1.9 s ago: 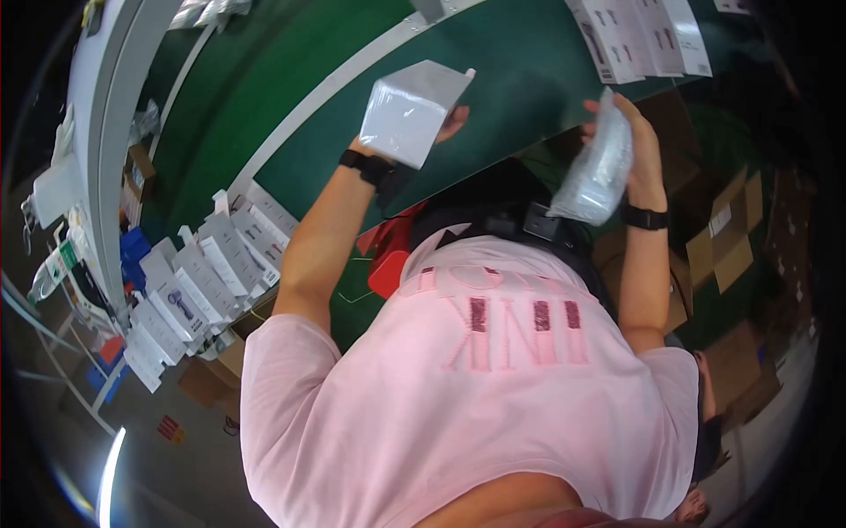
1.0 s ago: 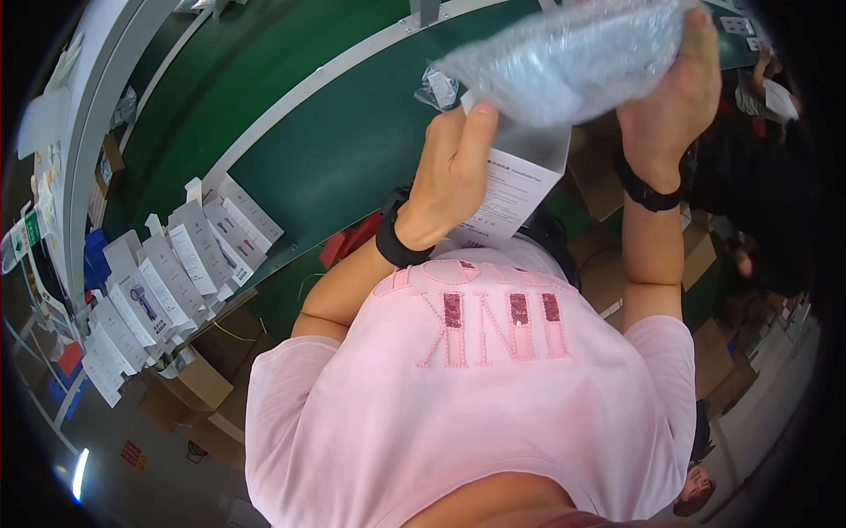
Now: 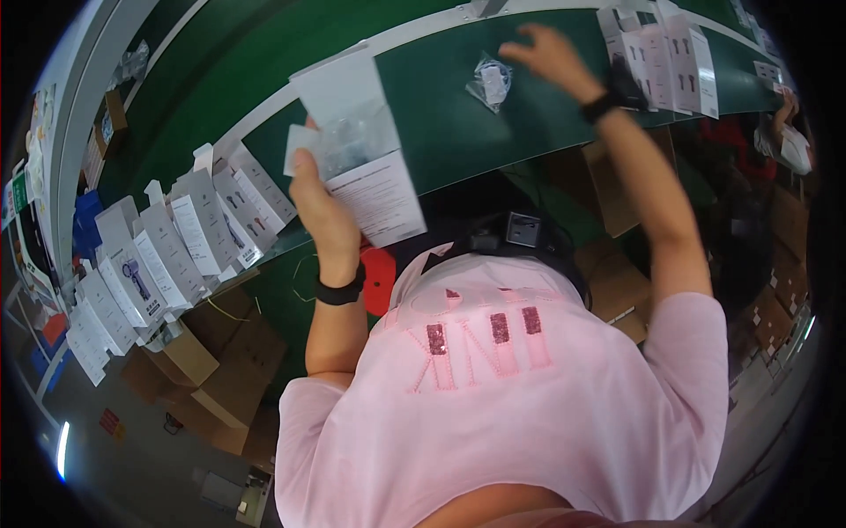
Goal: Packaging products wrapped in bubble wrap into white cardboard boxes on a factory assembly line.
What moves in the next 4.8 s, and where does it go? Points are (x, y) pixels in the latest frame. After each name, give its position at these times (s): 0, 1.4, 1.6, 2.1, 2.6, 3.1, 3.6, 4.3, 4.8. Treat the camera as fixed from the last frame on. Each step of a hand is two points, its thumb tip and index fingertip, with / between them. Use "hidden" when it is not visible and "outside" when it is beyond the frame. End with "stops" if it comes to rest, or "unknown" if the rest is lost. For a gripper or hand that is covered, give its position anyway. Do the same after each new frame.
white product box: (364, 172) (377, 371) (409, 336) (440, 318) (443, 327) (451, 279) (505, 286) hidden (734, 88)
bubble-wrapped blue handheld fan: (354, 139) (507, 204) (510, 204) (536, 184) hidden hidden hidden hidden hidden
small clear accessory bag: (490, 83) (537, 355) (590, 344) (670, 221) (511, 195) (465, 210) hidden hidden hidden
left hand: (292, 155)/(330, 115) (483, 215)/(514, 146) (469, 189)/(509, 134) (489, 155)/(516, 121) (486, 156)/(520, 132) (461, 219)/(434, 119) (495, 191)/(482, 113) (659, 162)/(629, 53) outside
right hand: (504, 46)/(518, 33) (569, 332)/(548, 308) (625, 332)/(611, 301) (688, 268)/(679, 228) (572, 195)/(555, 178) (617, 154)/(613, 49) (546, 170)/(521, 140) (737, 192)/(770, 167) (719, 86)/(737, 95)

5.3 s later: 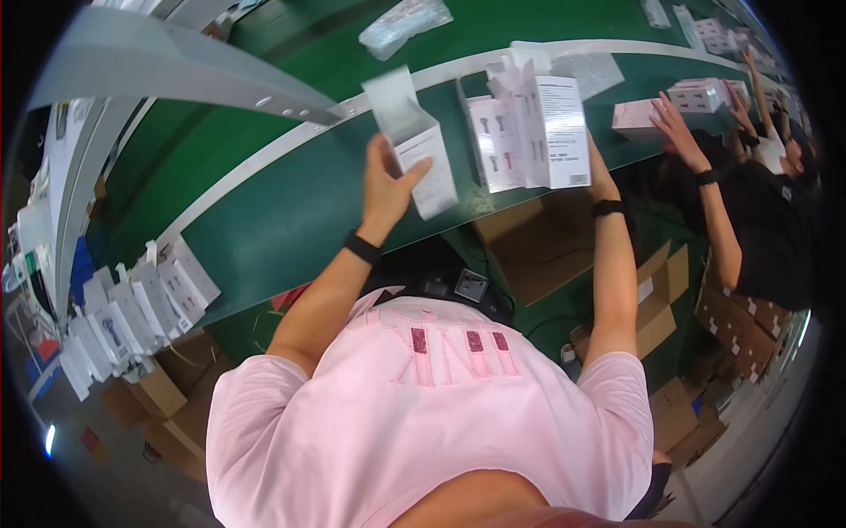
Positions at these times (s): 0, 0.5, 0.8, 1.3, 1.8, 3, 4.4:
white product box: (423, 165) (396, 187) (321, 236) (294, 279) (284, 261) (188, 278) (304, 243)
bubble-wrapped blue handheld fan: (404, 25) (404, 25) (404, 25) (330, 59) (309, 53) (197, 326) (210, 323)
left hand: (423, 155)/(396, 133) (390, 176)/(386, 170) (301, 211)/(326, 213) (290, 260)/(302, 259) (278, 250)/(256, 236) (219, 353)/(209, 293) (278, 213)/(283, 218)
right hand: (582, 125)/(560, 124) (507, 119)/(491, 121) (468, 24)/outside (350, 44)/(361, 30) (392, 7)/outside (214, 368)/(185, 371) (304, 261)/(330, 194)

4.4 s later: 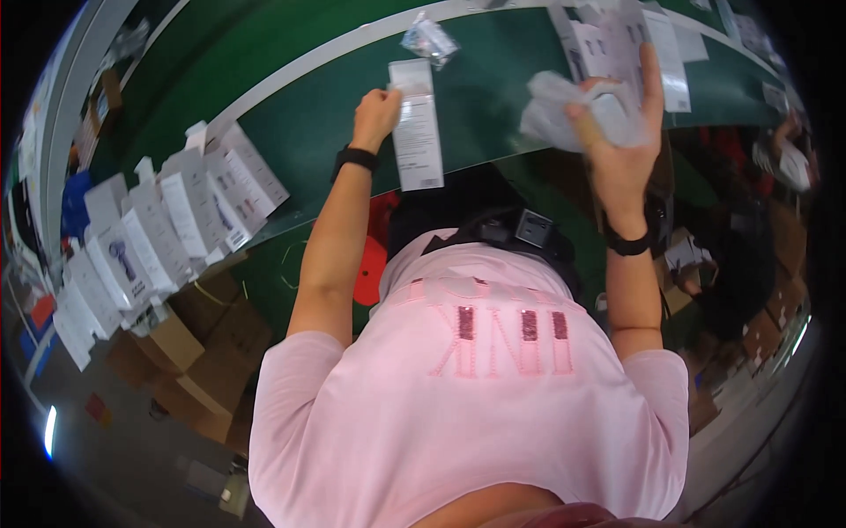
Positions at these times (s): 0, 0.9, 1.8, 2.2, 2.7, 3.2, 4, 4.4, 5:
white product box: (418, 132) (426, 161) (518, 226) (519, 234) (505, 201) (368, 184) (358, 258) (394, 261) (403, 248)
bubble-wrapped blue handheld fan: (584, 115) (602, 137) (597, 116) (591, 130) (533, 143) (371, 157) hidden hidden hidden
small clear accessory bag: (430, 40) (430, 40) (430, 40) (430, 40) (430, 40) (430, 40) (251, 211) (398, 191) (363, 205)
left hand: (396, 90)/(390, 102) (389, 92)/(420, 111) (516, 133)/(524, 124) (511, 145)/(535, 135) (493, 130)/(497, 107) (311, 163)/(340, 121) (311, 160)/(383, 111) (343, 149)/(417, 107) (343, 137)/(417, 103)
right hand: (574, 106)/(640, 50) (702, 98)/(674, 66) unknown

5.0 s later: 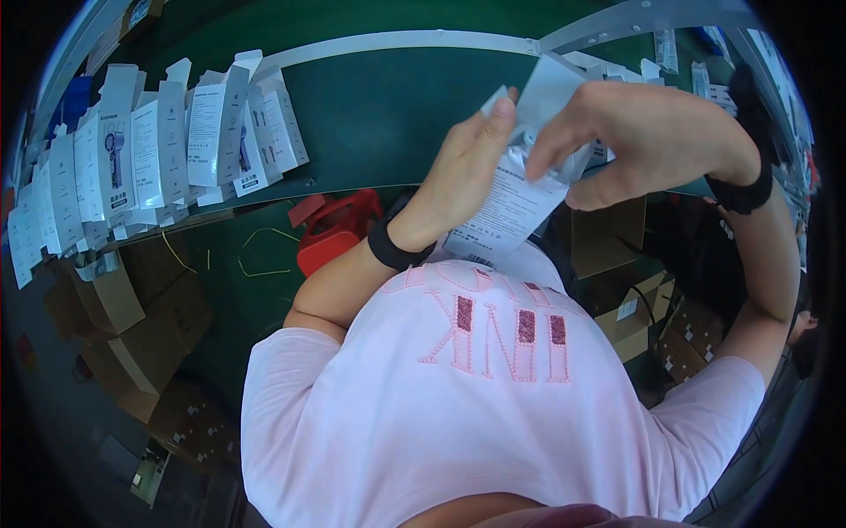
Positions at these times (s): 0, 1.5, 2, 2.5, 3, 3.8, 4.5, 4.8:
white product box: (513, 201) (510, 194) (518, 194) (664, 210) (697, 156) (746, 158) hidden hidden
bubble-wrapped blue handheld fan: hidden hidden hidden (662, 37) (662, 37) (718, 65) (742, 163) (723, 143)
left hand: (491, 95)/(513, 102) (504, 172)/(508, 120) (516, 166)/(528, 116) (667, 222)/(692, 185) (597, 167)/(590, 146) (684, 151)/(686, 79) (698, 179)/(714, 138) (679, 153)/(702, 112)
right hand: (571, 184)/(544, 157) (556, 147)/(534, 122) (558, 179)/(544, 146) (671, 247)/(696, 184) (694, 157)/(709, 169) (724, 60)/(712, 51) (751, 198)/(764, 186) (728, 177)/(740, 156)

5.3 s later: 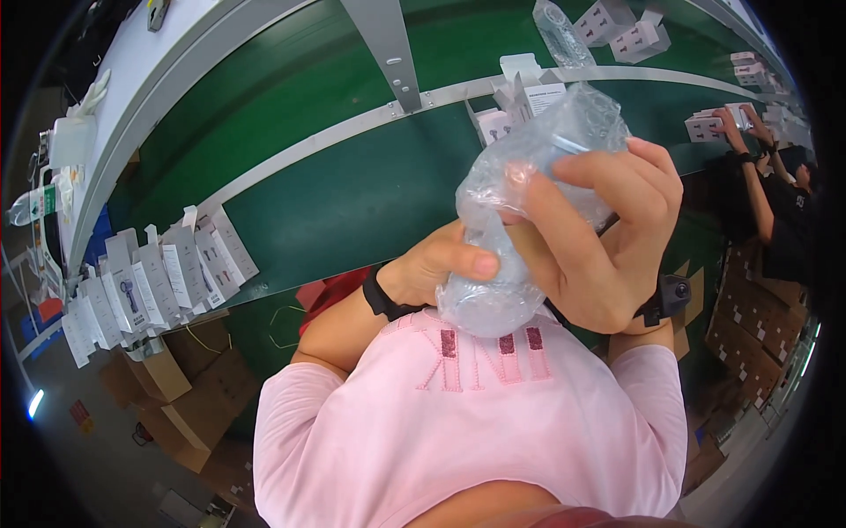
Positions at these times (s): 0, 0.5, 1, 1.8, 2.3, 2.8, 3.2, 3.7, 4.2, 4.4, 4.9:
bubble-wrapped blue handheld fan: (522, 211) (519, 184) (258, 109) (231, 184) stops
bubble-wrapped blue handheld fan: (562, 36) (562, 36) (540, 38) (638, 93) (570, 188) (533, 193) (479, 164) (281, 33) hidden hidden hidden
white product box: (603, 22) (603, 22) (603, 22) (603, 22) (603, 22) (603, 22) (603, 22) (603, 22) (603, 22) (519, 22) (542, 1)
white product box: (640, 40) (640, 40) (640, 40) (640, 40) (640, 40) (640, 40) (640, 40) (640, 40) (640, 40) (575, 49) (587, 16)
left hand: (492, 265)/(542, 217) (480, 254)/(525, 212) (251, 111)/(264, 109) (256, 23)/(240, 31) (505, 215)/(528, 144) (459, 229)/(510, 205) (422, 205)/(480, 192) (273, 32)/(282, 31) (217, 73)/(202, 65) (233, 125)/(189, 131) (245, 183)/(225, 187)
right hand: (524, 205)/(525, 182) (542, 154)/(587, 95) (551, 62)/(569, 53) (652, 137)/(661, 118) (591, 213)/(635, 150) (542, 224)/(568, 200) (545, 137)/(542, 101) (567, 157)/(581, 124) (563, 10)/outside (553, 18)/(580, 19) outside

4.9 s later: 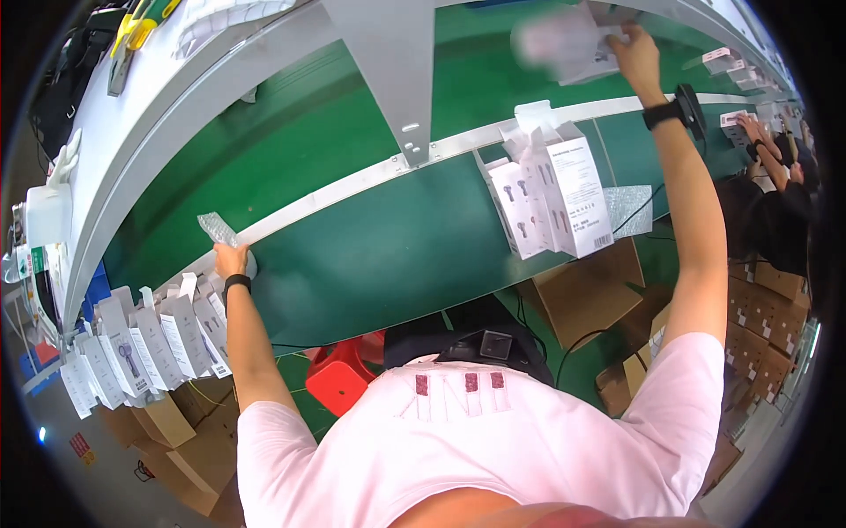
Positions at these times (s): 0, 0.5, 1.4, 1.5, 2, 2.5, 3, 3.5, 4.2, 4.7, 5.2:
bubble-wrapped blue handheld fan: (227, 242) (267, 278) (256, 292) (256, 292) (256, 292) (267, 320) (250, 397) (401, 294) (313, 294) (320, 355) (288, 338)
white product box: (553, 42) (672, 342) (293, 330) (305, 339) (262, 349) (262, 349) (262, 349) (348, 306) (349, 364) (352, 358) (312, 357)
white product box: (591, 50) (764, 293) (451, 244) (428, 253) (428, 253) (428, 253) (428, 253) (428, 253) (428, 253) (428, 253) hidden
small clear accessory bag: hidden hidden hidden (309, 255) (297, 249) (297, 249) (297, 249) (297, 249) (297, 249) (297, 249) (332, 215)
left hand: (243, 241)/(222, 244) (284, 284)/(259, 264) (315, 275)/(343, 268) (331, 287)/(340, 274) (308, 287)/(265, 276) (281, 364)/(275, 321) (267, 401)/(291, 365) (312, 275)/(301, 274) (300, 331)/(319, 320) (319, 349)/(313, 313) (265, 348)/(271, 324)
right hand: (607, 33)/(619, 24) (748, 310)/(761, 299) (446, 194)/(443, 167) (419, 206)/(414, 177) (364, 257)/(378, 217) (245, 326)/(207, 255) (267, 402)/(223, 404) (404, 257)/(401, 234) (286, 235)/(285, 230) (353, 365)/(348, 346) (346, 225)/(326, 217)

